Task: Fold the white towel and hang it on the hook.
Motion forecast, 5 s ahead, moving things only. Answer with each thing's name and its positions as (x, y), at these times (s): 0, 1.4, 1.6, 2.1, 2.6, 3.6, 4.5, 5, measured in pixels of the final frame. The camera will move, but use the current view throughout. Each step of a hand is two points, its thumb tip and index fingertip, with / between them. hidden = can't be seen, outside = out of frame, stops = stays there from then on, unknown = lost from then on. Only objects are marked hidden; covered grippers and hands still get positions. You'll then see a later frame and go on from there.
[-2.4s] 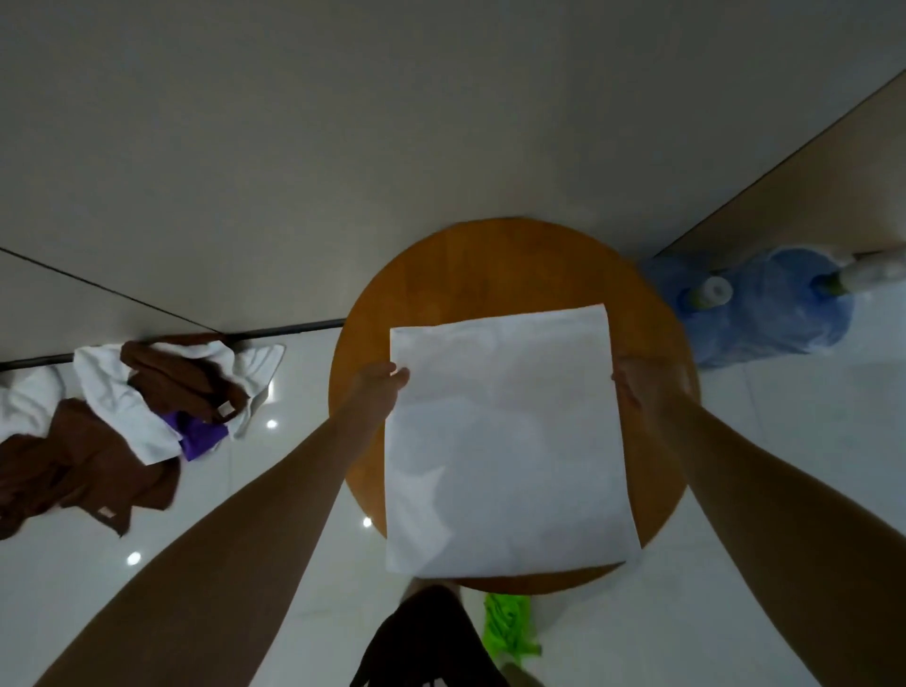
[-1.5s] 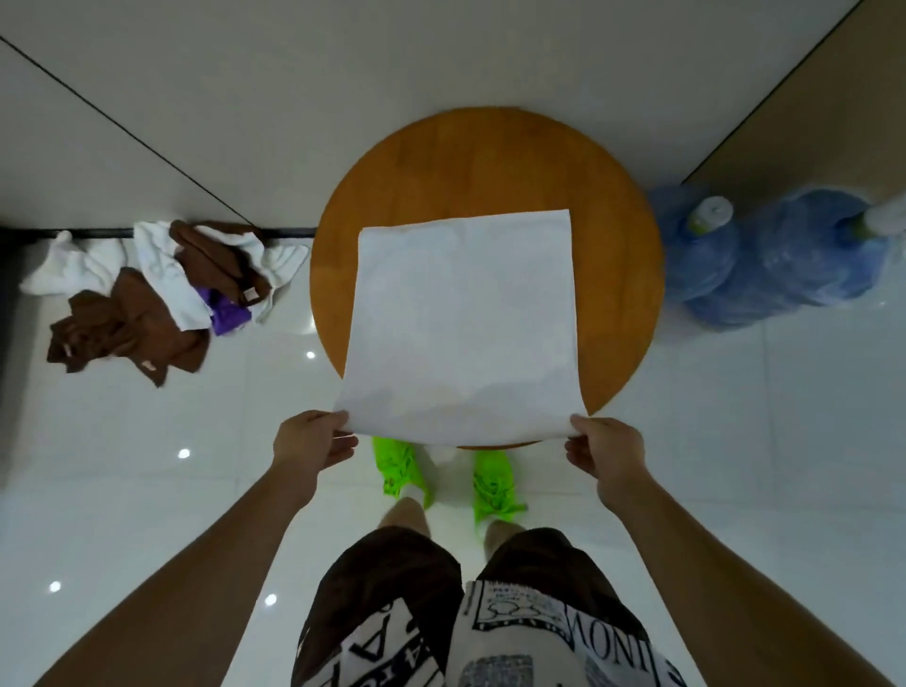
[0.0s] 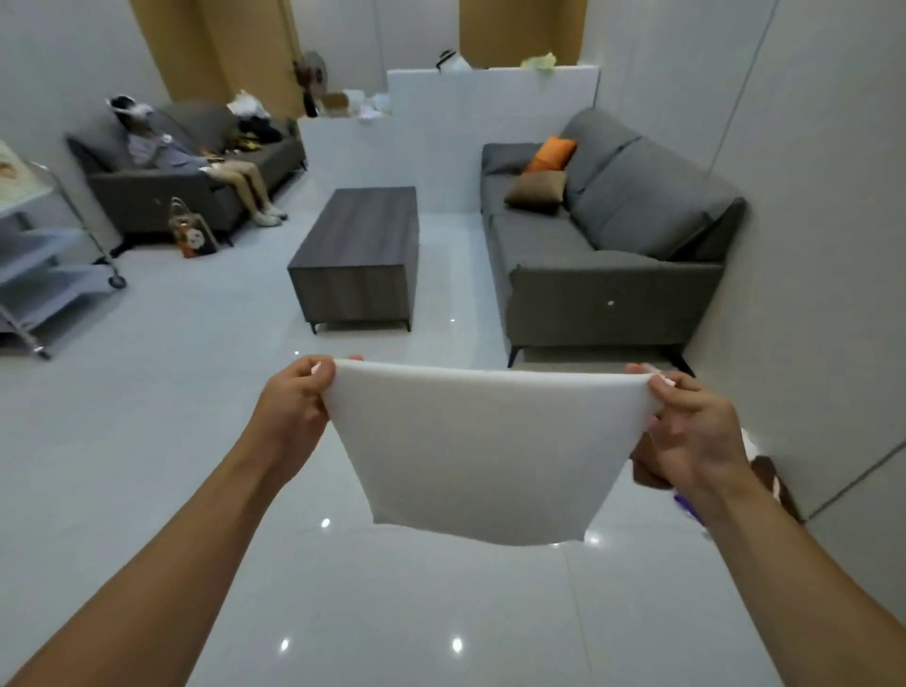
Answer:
white towel: (484, 446) outside outside outside outside hidden hidden hidden
left hand: (331, 364)/(348, 371) outside outside outside outside unknown
right hand: (648, 379)/(635, 377) outside outside outside outside unknown

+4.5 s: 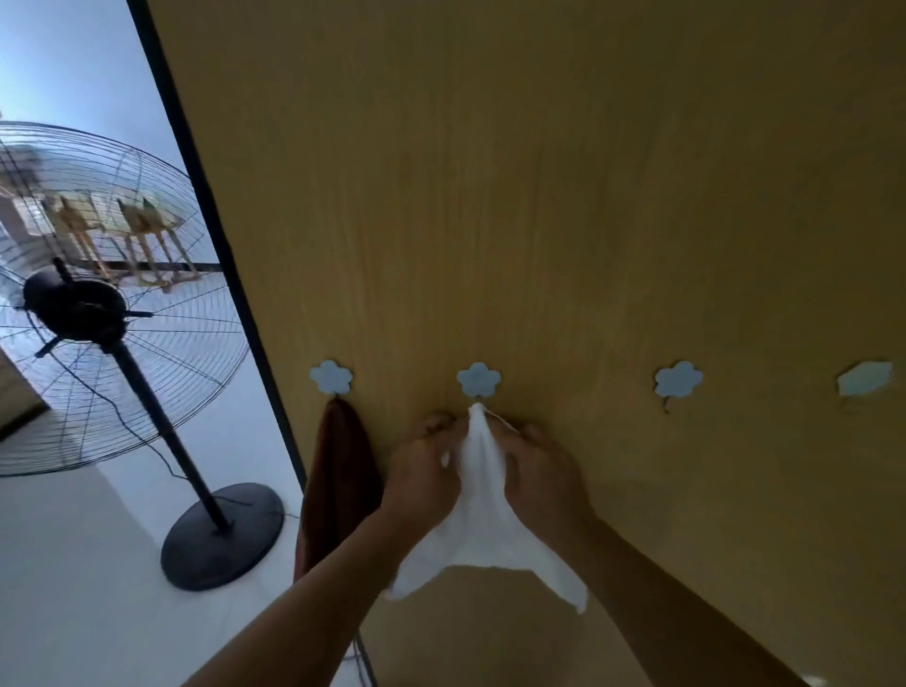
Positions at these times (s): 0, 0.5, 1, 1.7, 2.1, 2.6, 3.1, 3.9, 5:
white towel: (481, 510) (494, 554) (499, 563) (422, 616) hidden hidden hidden hidden hidden
left hand: (449, 452)/(467, 420) (455, 460)/(473, 462) (459, 503)/(449, 474) outside outside unknown
right hand: (502, 455)/(485, 410) (495, 460)/(487, 486) (497, 499)/(495, 468) outside/(121, 613) outside unknown

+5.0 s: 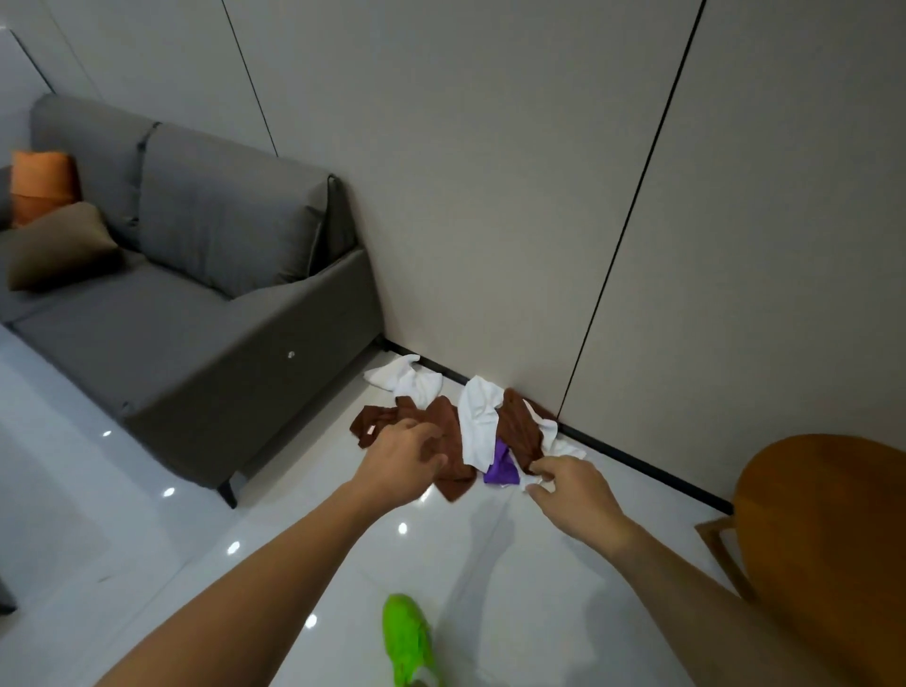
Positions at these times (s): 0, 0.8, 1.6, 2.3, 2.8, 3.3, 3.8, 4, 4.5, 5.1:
white towel: (480, 419) (480, 419) (480, 419) (475, 396) (473, 356) (508, 327) (715, 383) (806, 453) outside outside
left hand: (445, 452)/(442, 433) (421, 369)/(420, 368) (453, 442)/(450, 440) (459, 438)/(457, 441) (467, 342)/(465, 339) (549, 260)/(540, 263) (658, 274)/(667, 283) (726, 288)/(730, 295) outside outside
right hand: (527, 486)/(529, 472) (486, 390)/(493, 389) (479, 450)/(483, 450) (483, 443)/(479, 440) (483, 334)/(478, 332) (571, 249)/(569, 257) outside/(904, 306) outside outside outside

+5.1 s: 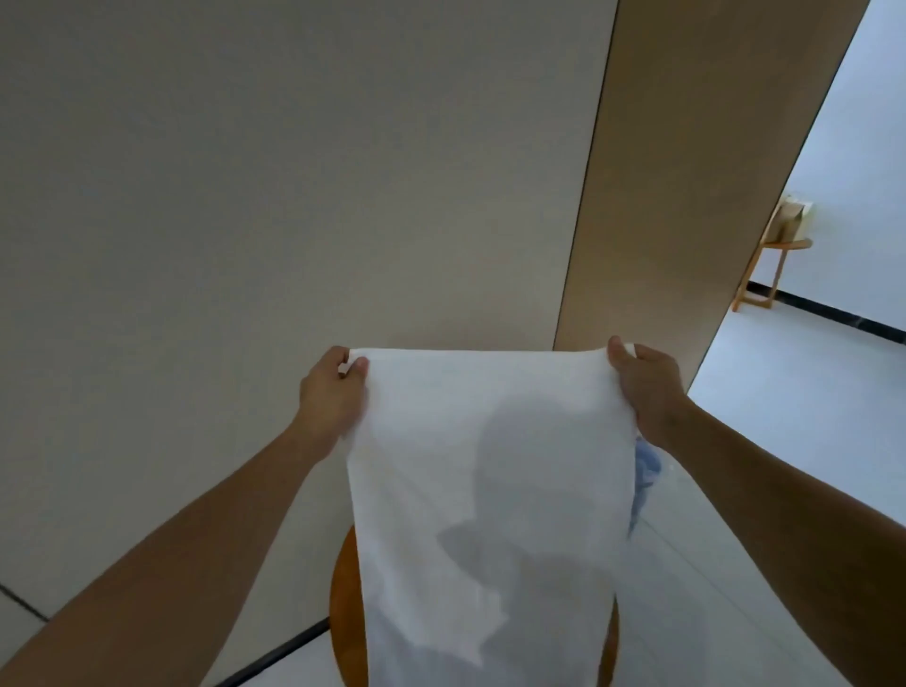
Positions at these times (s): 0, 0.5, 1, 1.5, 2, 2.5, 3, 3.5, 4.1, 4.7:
white towel: (491, 517) (438, 350) (506, 477) (554, 636) (509, 614) (491, 610) (489, 611) (497, 609) outside hidden
left hand: (357, 355)/(358, 358) (273, 147)/(276, 158) (425, 492)/(419, 485) (463, 638)/(447, 653) (393, 568)/(383, 586) (397, 583)/(392, 588) outside outside outside unknown
right hand: (610, 340)/(603, 361) (581, 127)/(564, 162) (617, 380)/(603, 390) (609, 499)/(610, 520) (542, 485)/(552, 497) (518, 526)/(529, 538) (595, 656)/(619, 661) (600, 613)/(608, 614) (546, 615)/(543, 622) outside

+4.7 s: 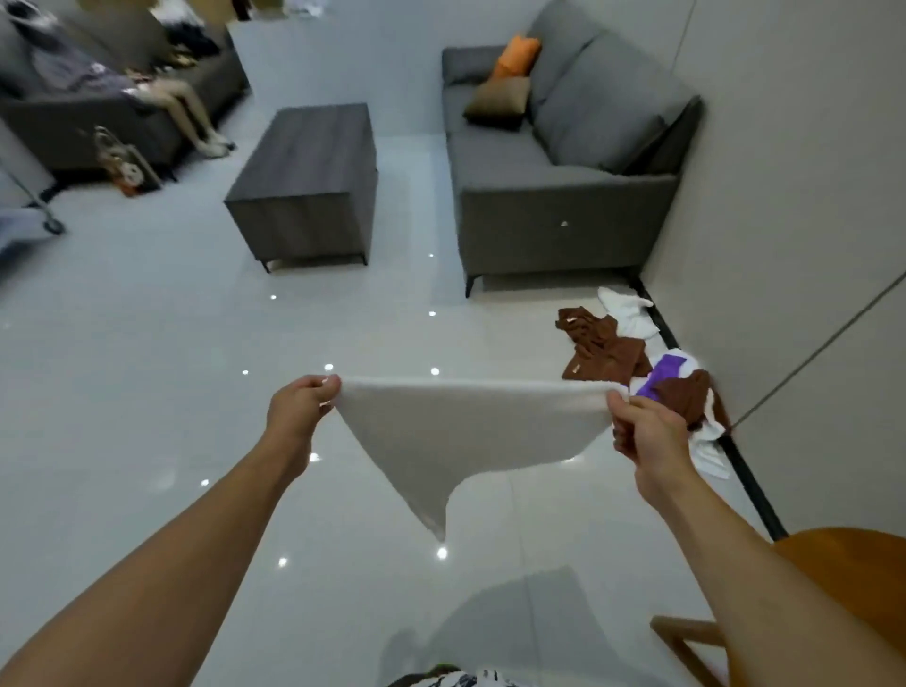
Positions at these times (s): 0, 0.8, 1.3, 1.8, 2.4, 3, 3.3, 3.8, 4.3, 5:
white towel: (460, 432) (64, 412) outside outside outside outside outside hidden hidden hidden
left hand: (336, 380)/(340, 384) outside outside outside unknown
right hand: (604, 398)/(611, 412) (64, 276)/(65, 297) outside outside outside outside unknown

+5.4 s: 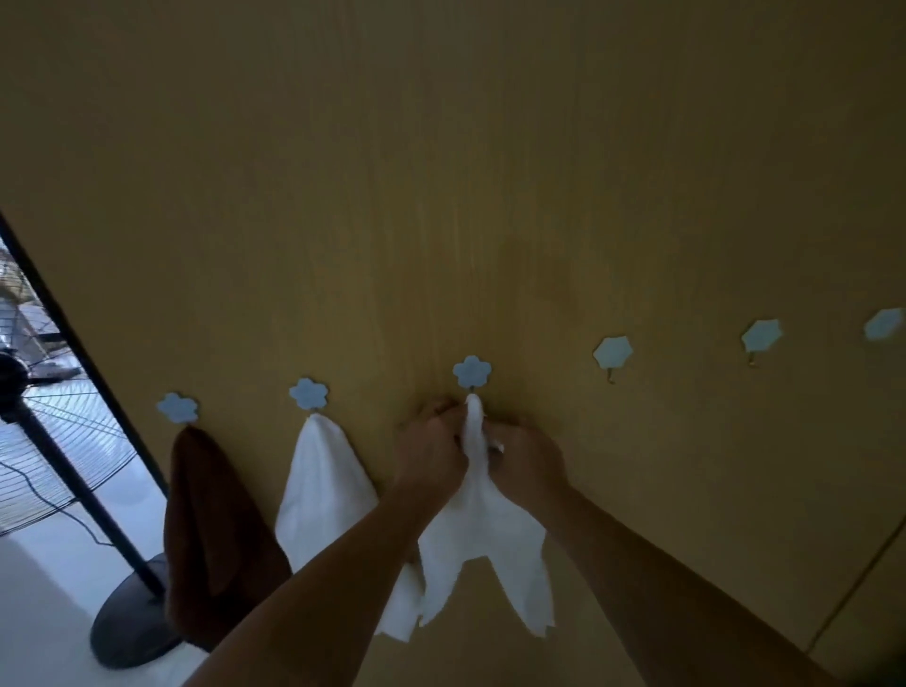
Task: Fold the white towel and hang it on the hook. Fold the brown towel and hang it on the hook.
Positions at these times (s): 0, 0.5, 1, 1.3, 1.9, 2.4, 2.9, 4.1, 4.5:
white towel: (478, 521) (489, 525) (459, 542) (459, 542) hidden hidden hidden hidden hidden
left hand: (462, 424)/(471, 419) (467, 462)/(476, 449) (366, 473)/(369, 458) (115, 562)/(120, 533) outside unknown
right hand: (483, 441)/(476, 444) (488, 470)/(474, 451) (440, 480)/(426, 484) (206, 569)/(217, 517) outside outside unknown

